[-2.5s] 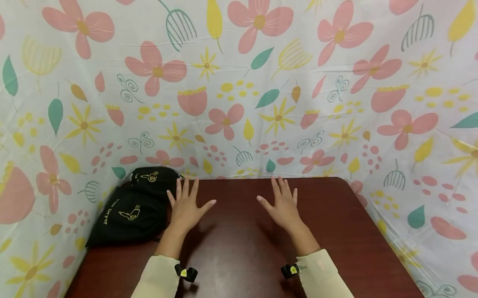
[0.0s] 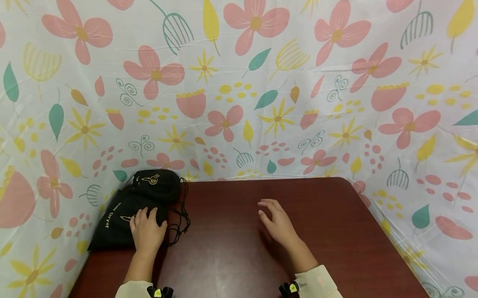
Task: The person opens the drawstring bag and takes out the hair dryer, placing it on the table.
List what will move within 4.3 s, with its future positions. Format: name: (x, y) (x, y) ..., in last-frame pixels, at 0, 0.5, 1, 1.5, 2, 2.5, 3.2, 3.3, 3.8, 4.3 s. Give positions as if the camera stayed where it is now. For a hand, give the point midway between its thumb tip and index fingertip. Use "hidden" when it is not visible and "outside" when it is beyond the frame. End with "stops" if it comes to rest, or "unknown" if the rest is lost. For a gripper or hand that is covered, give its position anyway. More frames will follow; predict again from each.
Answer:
black drawstring bag with gold print: (129, 221) (130, 222) (131, 225) (136, 229) (142, 231) (151, 232) (163, 233) (165, 233) (178, 232) (189, 229)
left hand: (168, 215) (170, 218) (174, 222) (179, 227) (185, 232) (194, 237) (206, 241) (208, 242) (219, 245) (228, 246)
right hand: (266, 208) (262, 214) (255, 218) (248, 219) (240, 223) (234, 228) (227, 232) (226, 233) (225, 232) (227, 228)

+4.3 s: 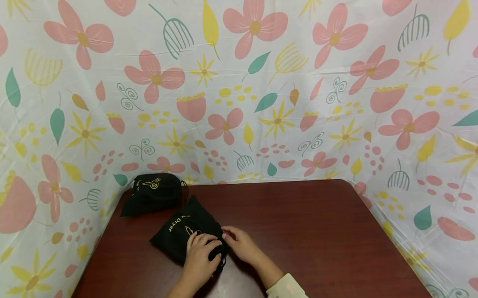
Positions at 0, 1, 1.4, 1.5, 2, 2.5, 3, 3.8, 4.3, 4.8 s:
black drawstring bag with gold print: (190, 233) (196, 230) (201, 226) (203, 225) (209, 221) (216, 218) (222, 214) (225, 209) (224, 204) (225, 202)
left hand: (230, 250) (232, 248) (230, 245) (228, 244) (225, 239) (223, 233) (224, 236) (227, 231) (226, 222) (228, 223)
right hand: (228, 231) (236, 234) (239, 233) (240, 233) (243, 232) (246, 233) (250, 231) (246, 229) (239, 225) (241, 222)

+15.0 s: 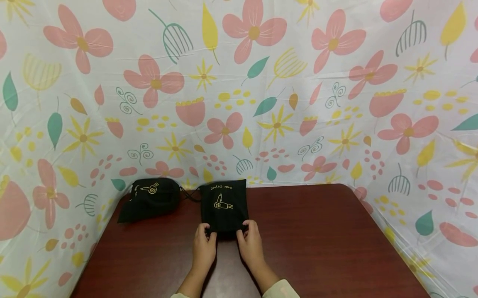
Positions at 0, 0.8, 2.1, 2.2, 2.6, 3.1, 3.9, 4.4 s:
left hand: (220, 229) (219, 229) (218, 229) (218, 229) (218, 228) (216, 228) (213, 229) (209, 228)
right hand: (249, 227) (250, 226) (251, 226) (251, 225) (252, 225) (254, 224) (257, 224) (260, 223)

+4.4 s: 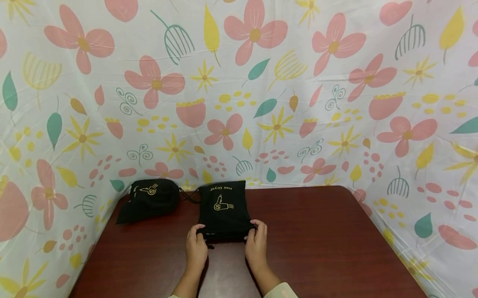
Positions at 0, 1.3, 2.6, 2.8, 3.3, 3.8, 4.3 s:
left hand: (209, 230) (209, 232) (214, 234) (217, 233) (220, 229) (225, 228) (228, 228)
right hand: (259, 225) (259, 224) (258, 219) (258, 219) (255, 226) (250, 234) (242, 233)

